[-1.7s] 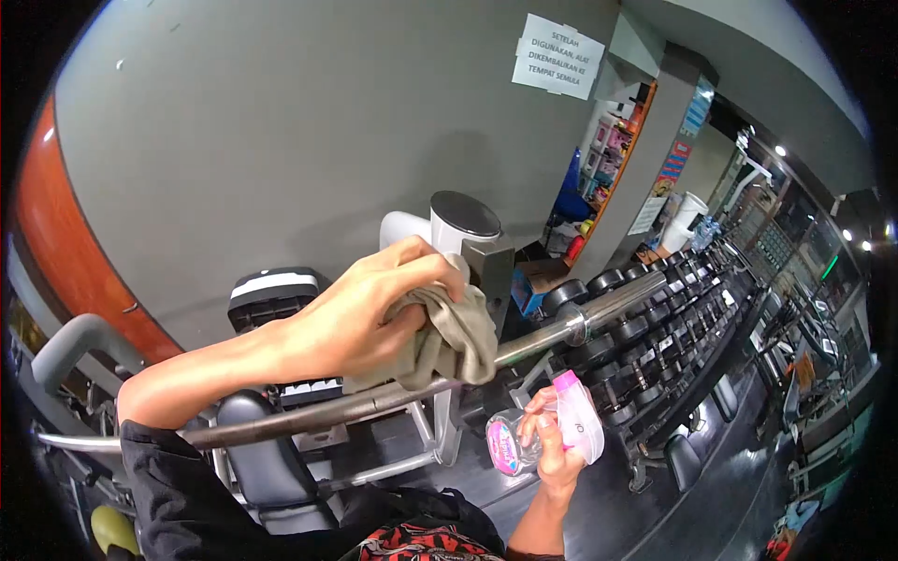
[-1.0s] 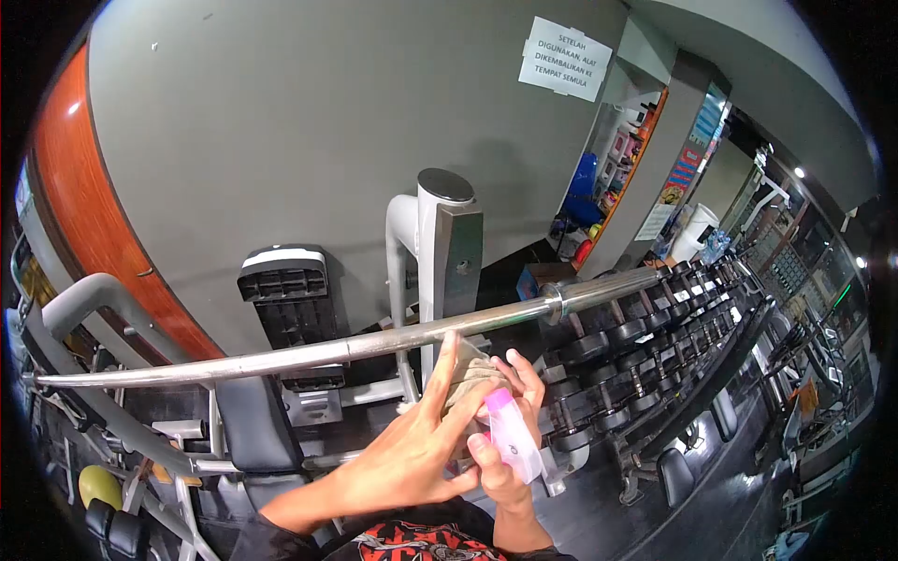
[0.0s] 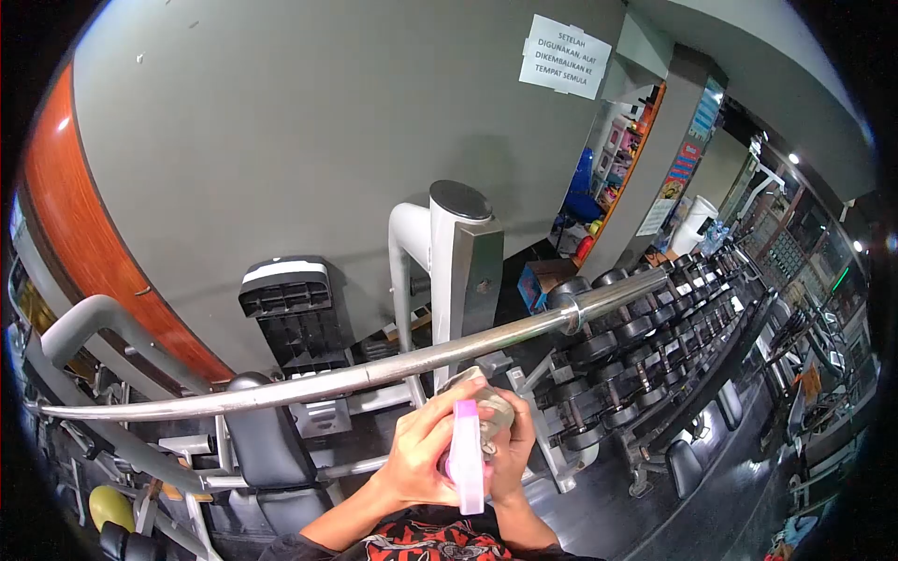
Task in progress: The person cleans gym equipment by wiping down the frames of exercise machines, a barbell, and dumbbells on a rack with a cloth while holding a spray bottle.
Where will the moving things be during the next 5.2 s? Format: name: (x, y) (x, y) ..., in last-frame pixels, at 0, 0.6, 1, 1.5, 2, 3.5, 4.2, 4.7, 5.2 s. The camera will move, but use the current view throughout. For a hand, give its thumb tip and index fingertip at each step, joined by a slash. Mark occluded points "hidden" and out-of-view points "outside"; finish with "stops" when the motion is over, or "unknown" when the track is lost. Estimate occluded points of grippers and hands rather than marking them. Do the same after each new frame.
beige cleaning cloth: (490, 408) (508, 403) (516, 399) (467, 322) (485, 281) (504, 320) (517, 278) (509, 310) (497, 309)
clear spray bottle with pink nozzle: (467, 460) (422, 481) (390, 441) (435, 441) (382, 449) (377, 446) (404, 449) (422, 463) (435, 478)
left hand: (490, 467)/(486, 414) (449, 503)/(463, 444) (406, 461)/(411, 404) (449, 452)/(455, 419) (402, 469)/(400, 432) (402, 461)/(398, 435) (433, 460)/(424, 437) (446, 467)/(436, 452) (457, 470)/(453, 466)
right hand: (497, 419)/(493, 390) (524, 416)/(518, 390) (557, 412)/(571, 369) (494, 332)/(495, 315) (486, 293)/(508, 270) (533, 333)/(504, 318) (537, 288)/(524, 262) (532, 325)/(513, 300) (515, 326)/(497, 309)

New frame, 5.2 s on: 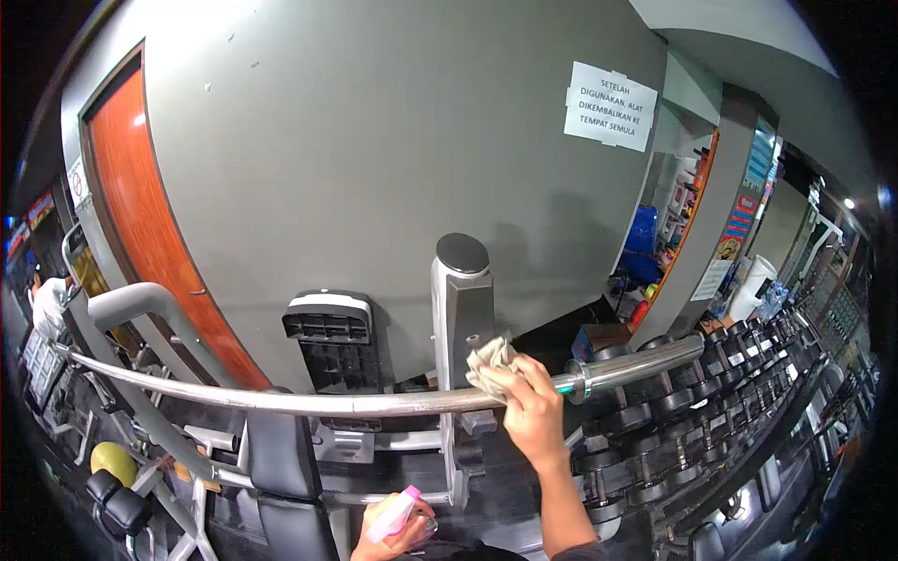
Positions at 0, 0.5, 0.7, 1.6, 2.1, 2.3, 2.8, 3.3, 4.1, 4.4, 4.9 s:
beige cleaning cloth: (491, 366) (475, 361) (506, 369) (537, 360) (548, 415) (547, 345) (555, 427) (517, 367) (487, 412) (484, 453) (567, 463)
clear spray bottle with pink nozzle: (401, 518) (392, 523) (391, 524) (396, 527) (413, 523) (420, 522) (419, 516) (424, 518) (415, 524) (422, 513) (434, 492)
left hand: (425, 516)/(423, 511) (414, 523)/(415, 514) (415, 526)/(415, 517) (420, 530)/(419, 522) (435, 526)/(436, 520) (444, 525)/(445, 517) (444, 517)/(446, 511) (450, 523)/(451, 516) (439, 530)/(438, 519) (445, 519)/(447, 509) (450, 491)/(446, 491)
right hand: (511, 386)/(488, 366) (501, 392)/(472, 373) (531, 393)/(503, 364) (554, 392)/(537, 367) (563, 431)/(561, 405) (555, 380)/(549, 351) (566, 436)/(574, 415) (530, 384)/(530, 365) (489, 444)/(479, 433) (498, 469)/(493, 454) (580, 466)/(593, 450)

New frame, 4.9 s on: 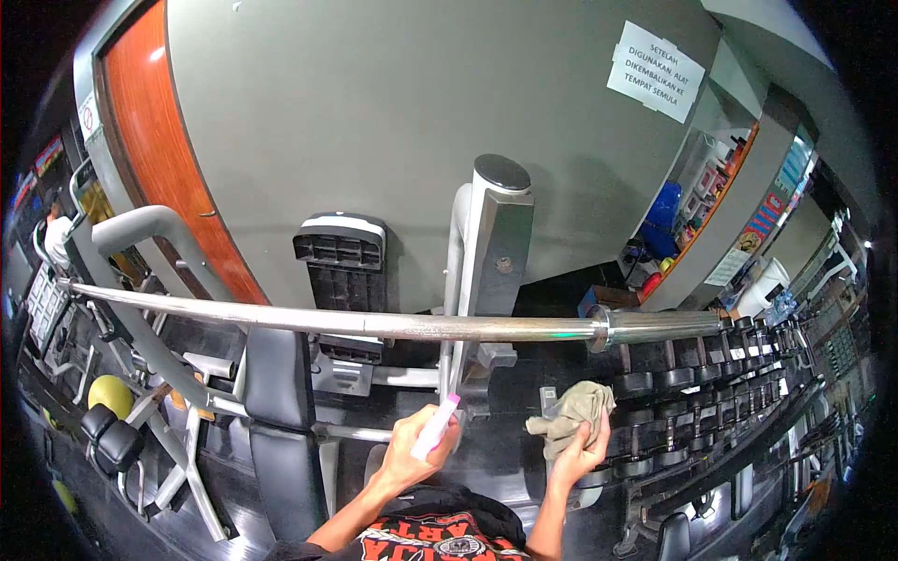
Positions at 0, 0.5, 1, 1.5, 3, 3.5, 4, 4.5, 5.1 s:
beige cleaning cloth: (572, 417) (462, 369) (503, 395) (501, 412) (508, 422) (459, 404) (470, 401) (455, 428) (457, 440)
clear spray bottle with pink nozzle: (436, 429) (422, 440) (393, 452) (405, 458) (404, 458) (397, 465) (394, 474) (347, 506) (332, 527)
left hand: (454, 430)/(450, 429) (443, 443)/(439, 439) (416, 452)/(413, 449) (427, 460)/(424, 453) (427, 461)/(424, 455) (422, 470)/(419, 463) (418, 481)/(415, 473) (372, 511)/(369, 505) (355, 533)/(352, 527)
right hand: (585, 422)/(600, 408) (467, 399)/(460, 379) (509, 388)/(504, 376) (499, 395)/(486, 387) (526, 413)/(522, 397) (469, 400)/(462, 397) (496, 416)/(482, 400) (473, 418)/(476, 405) (485, 442)/(503, 422)

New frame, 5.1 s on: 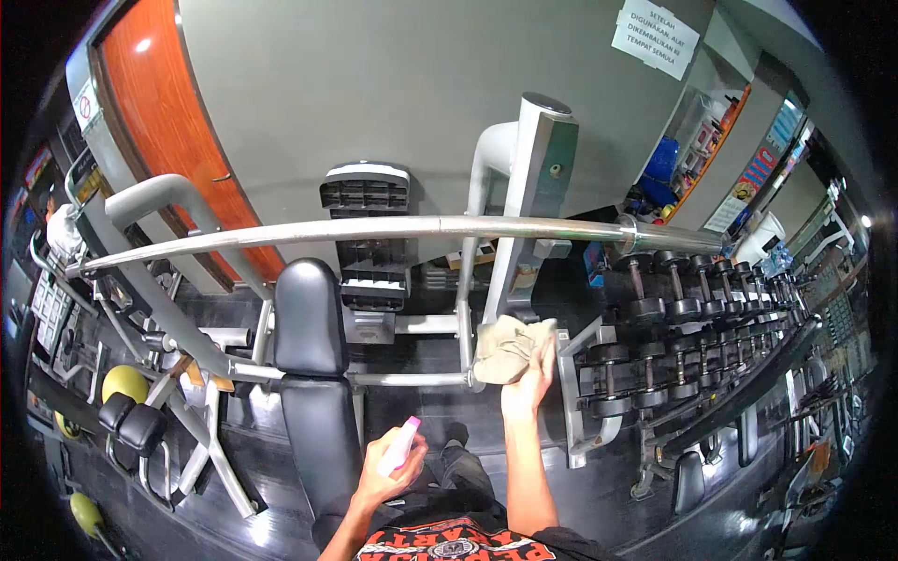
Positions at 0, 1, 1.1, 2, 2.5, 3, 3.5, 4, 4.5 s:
beige cleaning cloth: (508, 349) (516, 345) (510, 352) (529, 307) (538, 290) (522, 276) (552, 310) (577, 223) (592, 249)
clear spray bottle with pink nozzle: (400, 447) (398, 464) (401, 464) (426, 410) (457, 380) (468, 364) (481, 360) (479, 363) (477, 371)
left hand: (425, 449)/(421, 443) (424, 467)/(420, 461) (427, 467)/(423, 461) (452, 409)/(447, 403) (477, 380)/(474, 373) (490, 364)/(487, 359) (503, 362)/(500, 358) (499, 366)/(498, 360) (499, 373)/(499, 369)
right hand: (535, 347)/(548, 328) (533, 343)/(544, 325) (538, 344)/(548, 327) (537, 298)/(524, 294) (556, 283)/(566, 267) (523, 286)/(530, 274) (576, 308)/(580, 290) (595, 209)/(594, 193) (593, 278)/(592, 254)

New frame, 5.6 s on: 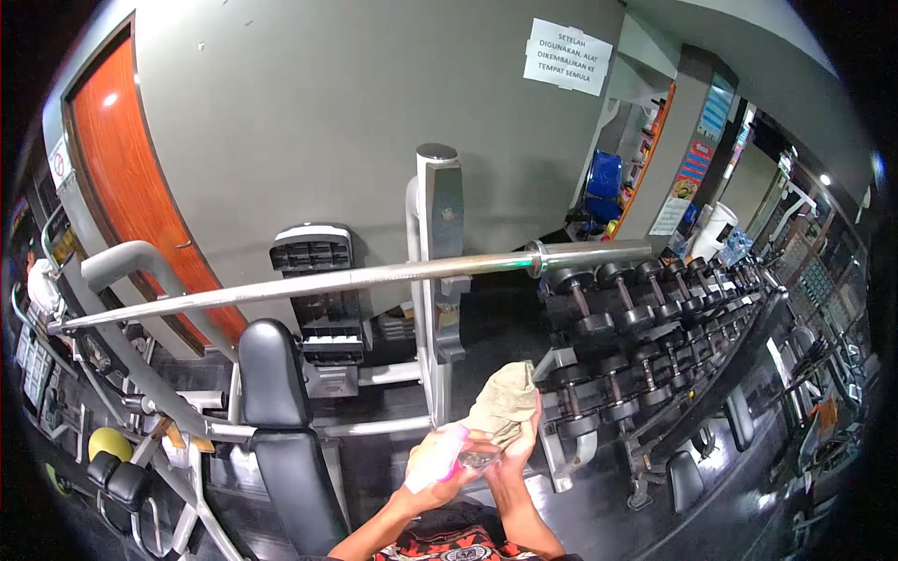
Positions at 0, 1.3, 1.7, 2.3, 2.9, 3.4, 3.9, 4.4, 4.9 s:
beige cleaning cloth: (505, 401) (643, 348) (646, 324) (629, 255) (638, 245) (590, 234) (624, 233) (640, 243) (558, 250)
clear spray bottle with pink nozzle: (445, 457) (551, 319) (580, 296) (561, 311) (523, 347) (522, 351) (523, 355) (514, 358) (515, 352)
left hand: (481, 466)/(474, 430) (570, 319)/(562, 313) (593, 298)/(589, 295) (578, 314)/(576, 306) (539, 345)/(540, 335) (537, 350)/(539, 341) (538, 354)/(540, 345) (530, 357)/(531, 348) (530, 351)/(532, 342)
right hand: (524, 411)/(531, 387) (654, 349)/(654, 331) (657, 325)/(659, 309) (627, 274)/(636, 255) (632, 266)/(633, 246) (602, 255)/(597, 233) (637, 231)/(627, 223) (645, 255)/(642, 238) (569, 272)/(564, 252)

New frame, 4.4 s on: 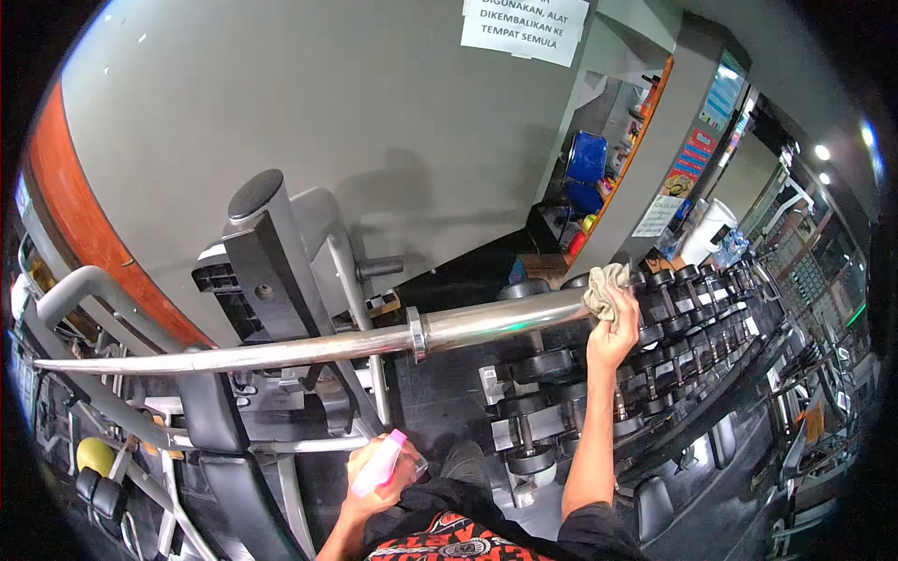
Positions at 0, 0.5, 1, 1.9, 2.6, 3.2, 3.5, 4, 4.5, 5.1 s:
beige cleaning cloth: (605, 290) (456, 322) (590, 277) (526, 299) (609, 291) (477, 312) (589, 285) (606, 293) (491, 314) (512, 286)
clear spray bottle with pink nozzle: (386, 464) (386, 458) (391, 464) (405, 459) (391, 460) (403, 451) (395, 453) (387, 453) (388, 449) (378, 451)
left hand: (410, 461)/(408, 454) (411, 454)/(411, 446) (416, 463)/(417, 456) (431, 456)/(431, 449) (417, 458)/(416, 450) (425, 445)/(422, 438) (416, 450)/(416, 445) (407, 450)/(409, 445) (411, 444)/(409, 438) (399, 444)/(401, 441)
right hand: (611, 307)/(609, 285) (473, 351)/(461, 328) (604, 268)/(593, 256) (539, 311)/(528, 282) (614, 292)/(616, 272) (496, 326)/(485, 292) (605, 267)/(595, 252) (609, 302)/(612, 282) (507, 334)/(496, 299) (524, 307)/(506, 276)

